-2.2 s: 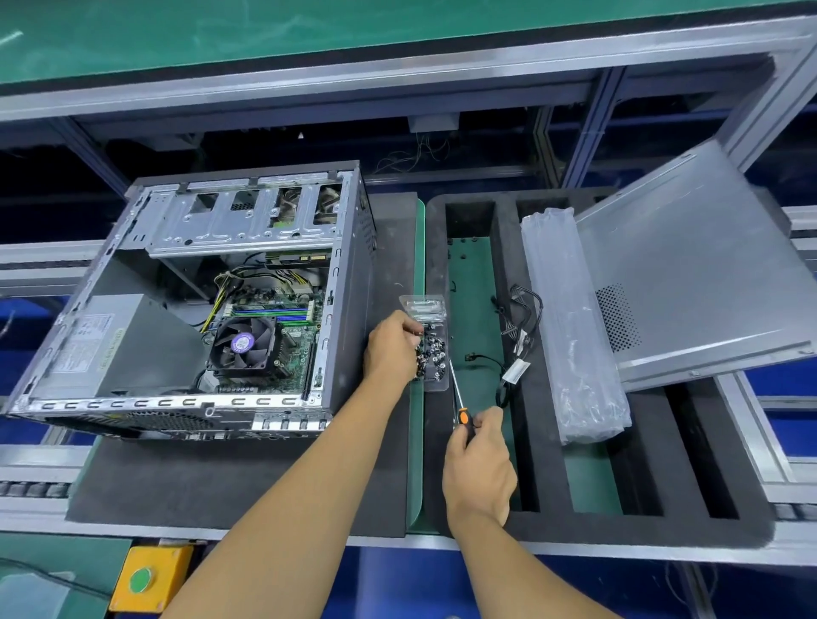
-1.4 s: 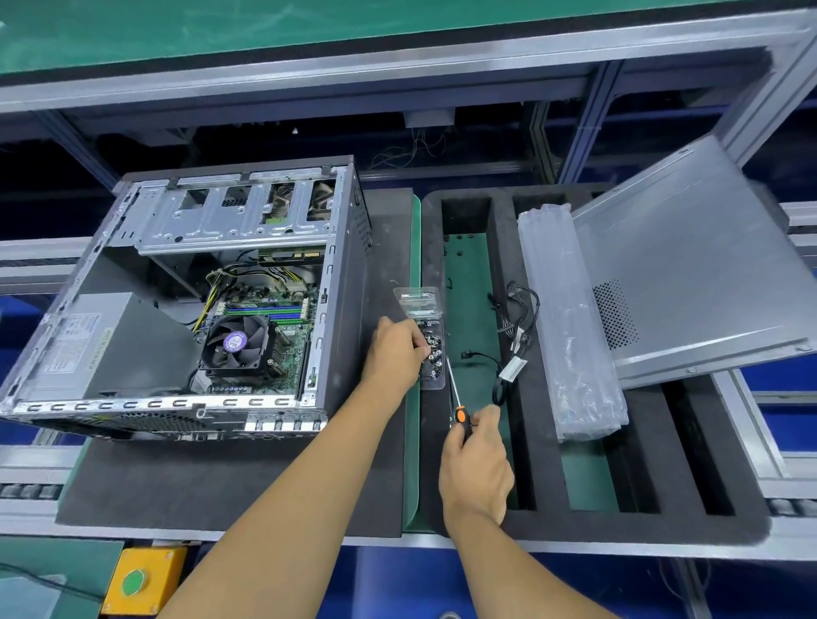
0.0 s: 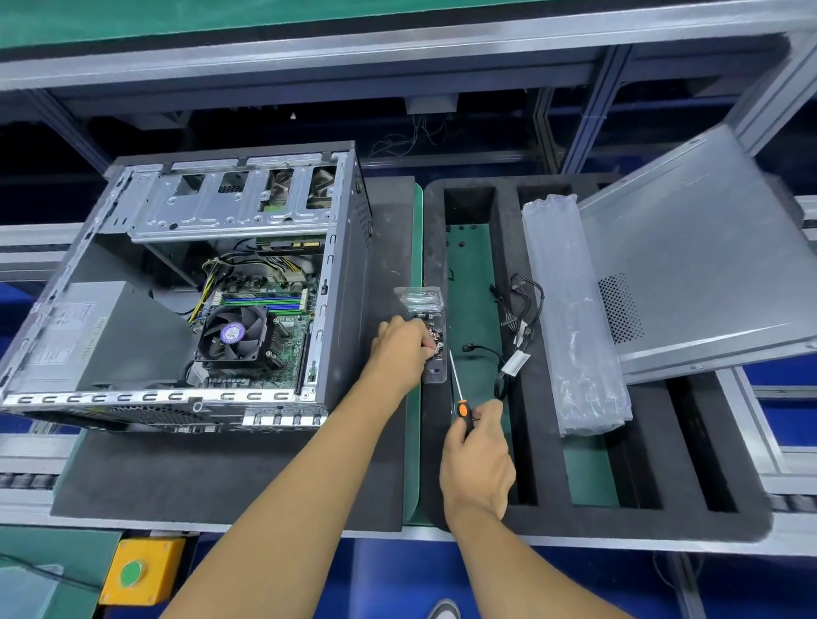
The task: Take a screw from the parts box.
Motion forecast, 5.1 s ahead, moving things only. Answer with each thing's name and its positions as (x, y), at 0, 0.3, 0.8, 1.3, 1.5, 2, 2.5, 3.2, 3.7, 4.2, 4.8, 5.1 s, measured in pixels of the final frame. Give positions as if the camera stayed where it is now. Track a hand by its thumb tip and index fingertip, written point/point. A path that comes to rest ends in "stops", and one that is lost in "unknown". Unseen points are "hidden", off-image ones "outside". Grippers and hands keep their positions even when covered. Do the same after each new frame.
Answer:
orange and black screwdriver: (462, 410) (462, 409) (462, 408) (461, 409) (461, 408) (461, 408) (489, 409) (478, 407) (486, 413) (450, 286) stops
clear plastic screw box: (428, 334) (428, 334) (428, 334) (428, 334) (428, 334) (428, 334) (428, 334) (428, 334) (424, 334) (422, 326) (423, 310) (426, 311)
left hand: (424, 345)/(429, 348) (404, 335)/(425, 329) (409, 330)/(409, 317) (409, 329)/(412, 331) (412, 329)/(412, 325) (417, 326)/(413, 324) (405, 326)/(406, 323) (413, 334)/(412, 333) (419, 352)/(409, 340) (414, 349)/(406, 335) (422, 362)/(407, 338) (394, 358)/(404, 339)
right hand: (467, 416)/(473, 426) (468, 417)/(474, 425) (467, 418)/(472, 425) (466, 418)/(471, 426) (465, 418)/(471, 426) (465, 420)/(470, 427) (487, 429)/(493, 414) (472, 423)/(493, 408) (482, 424)/(480, 434) (428, 305)/(433, 295) (440, 290)/(447, 300) (437, 292)/(445, 303)

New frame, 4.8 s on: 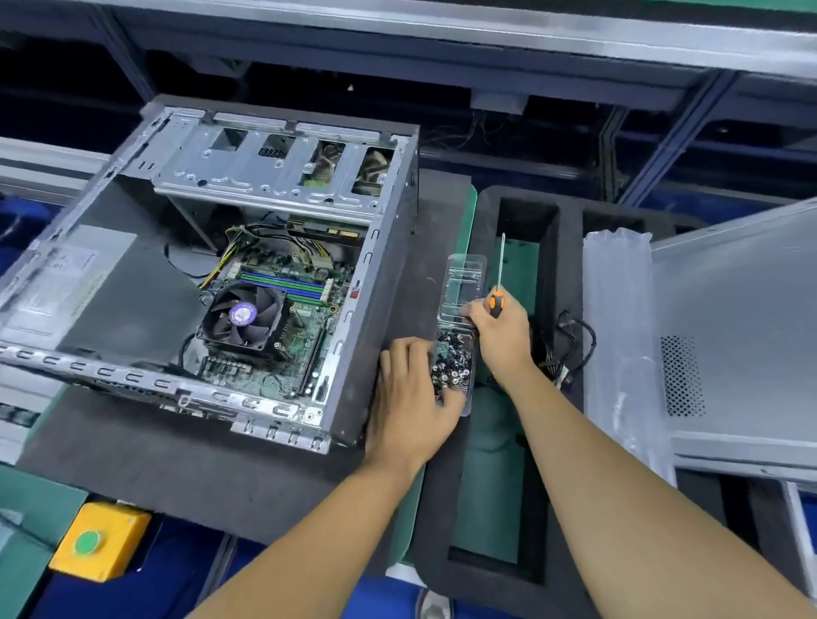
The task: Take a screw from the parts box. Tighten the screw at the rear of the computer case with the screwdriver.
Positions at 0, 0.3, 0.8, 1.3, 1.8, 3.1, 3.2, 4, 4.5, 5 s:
orange and black screwdriver: (495, 299) (493, 305) (492, 305) (492, 306) (493, 307) (498, 315) (509, 323) (333, 409) (85, 470) outside
left hand: (442, 389)/(431, 358) (412, 377)/(428, 358) (422, 350)/(428, 347) (434, 355)/(439, 354) (443, 384)/(447, 373) (449, 371)/(447, 363) (444, 366)/(448, 363) (238, 318)/(256, 318) outside outside/(18, 436)
right hand: (477, 310)/(482, 323) (473, 311)/(478, 324) (475, 312)/(478, 324) (474, 312)/(479, 323) (474, 312)/(480, 325) (478, 326)/(482, 339) (491, 332)/(487, 345) (329, 413)/(327, 461) (77, 477)/(89, 501) outside

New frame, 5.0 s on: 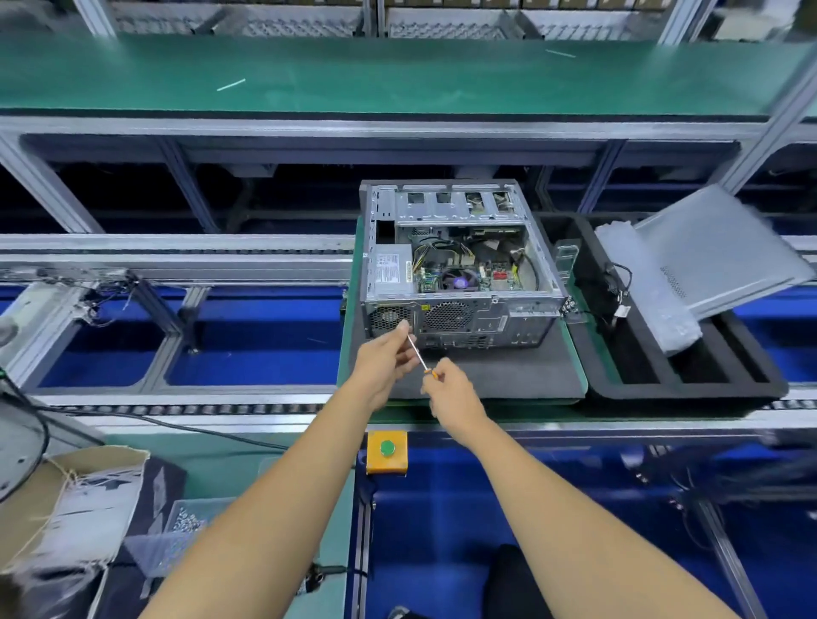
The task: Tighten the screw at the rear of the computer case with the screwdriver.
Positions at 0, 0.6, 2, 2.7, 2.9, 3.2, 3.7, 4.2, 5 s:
orange and black screwdriver: (428, 371) (433, 354) stops
small metal screw: (408, 336) (431, 316) (430, 305) stops
left hand: (407, 326)/(414, 335) (432, 313)/(437, 317) (396, 274)/(406, 291) (426, 298)/(429, 289) (427, 311)/(430, 289) stops
right hand: (424, 381)/(428, 389) (436, 358)/(439, 367) (438, 351)/(434, 359) (427, 359)/(425, 364) (431, 361)/(425, 372) (425, 374)/(435, 370) (430, 366)/(441, 370) (429, 367)/(437, 369) (427, 360)/(436, 362)

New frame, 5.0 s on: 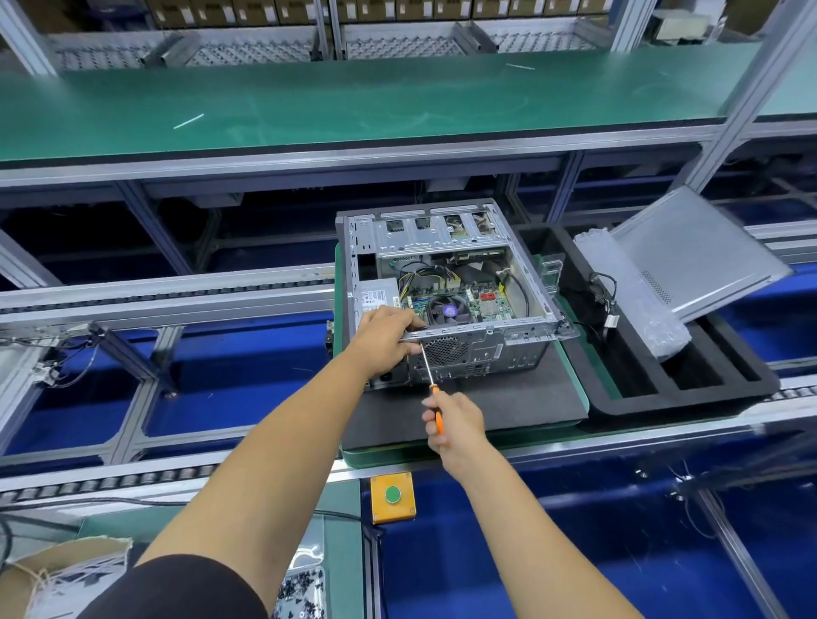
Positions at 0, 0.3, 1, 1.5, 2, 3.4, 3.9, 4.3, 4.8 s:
right hand: (427, 403)/(437, 405) (445, 390)/(442, 401) (434, 392)/(447, 387) (433, 390)/(430, 399) (419, 397)/(428, 402) (436, 384)/(430, 394) (418, 393)/(436, 395) (428, 390)/(434, 393) (436, 391)/(444, 395)

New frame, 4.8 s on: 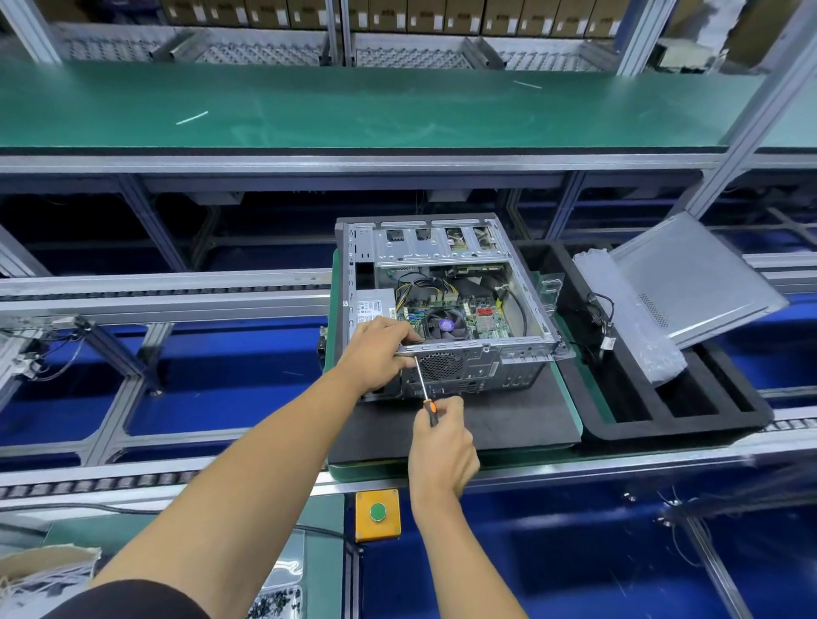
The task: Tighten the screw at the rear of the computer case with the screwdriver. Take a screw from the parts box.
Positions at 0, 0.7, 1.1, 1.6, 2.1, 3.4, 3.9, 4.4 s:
orange and black screwdriver: (429, 406) (421, 404) (417, 406) (422, 403) (468, 385) (596, 333) (595, 343) (593, 340)
left hand: (415, 360)/(417, 336) (414, 360)/(418, 337) (414, 360)/(418, 337) (413, 362)/(417, 338) (421, 345)/(419, 346) (558, 337)/(555, 331) (559, 339)/(552, 338) (547, 320)/(547, 320)
right hand: (428, 409)/(436, 413) (421, 416)/(428, 427) (415, 417)/(410, 423) (414, 415)/(420, 416) (469, 392)/(468, 402) (593, 341)/(598, 340) (596, 350)/(596, 355) (592, 348)/(595, 348)

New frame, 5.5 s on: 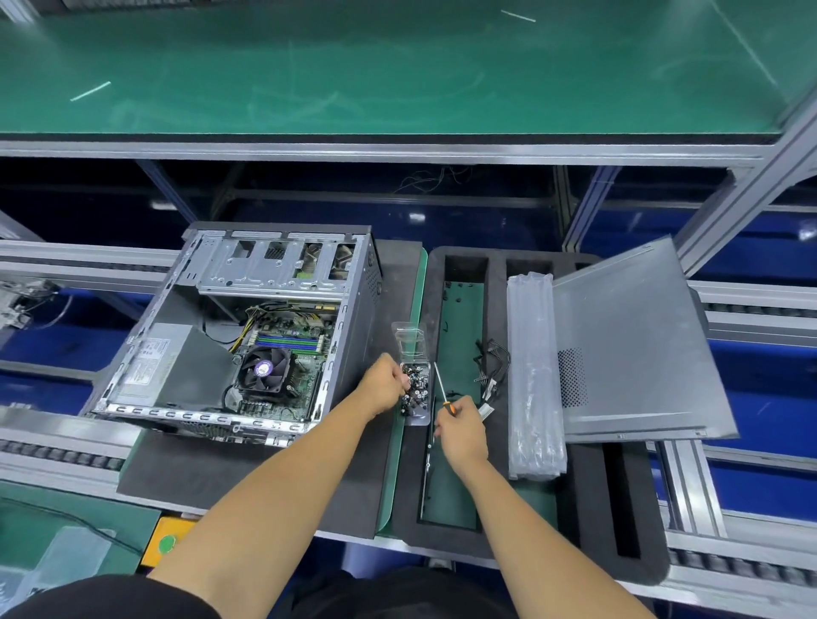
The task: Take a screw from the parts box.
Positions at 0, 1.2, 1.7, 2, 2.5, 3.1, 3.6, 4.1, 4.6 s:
left hand: (394, 380)/(398, 378) (418, 391)/(415, 392) (405, 378)/(407, 382) (404, 373)/(408, 389) (403, 369)/(403, 374) (424, 390)/(423, 390) (420, 387)/(417, 389) (412, 369)/(407, 380) (397, 366)/(396, 367)

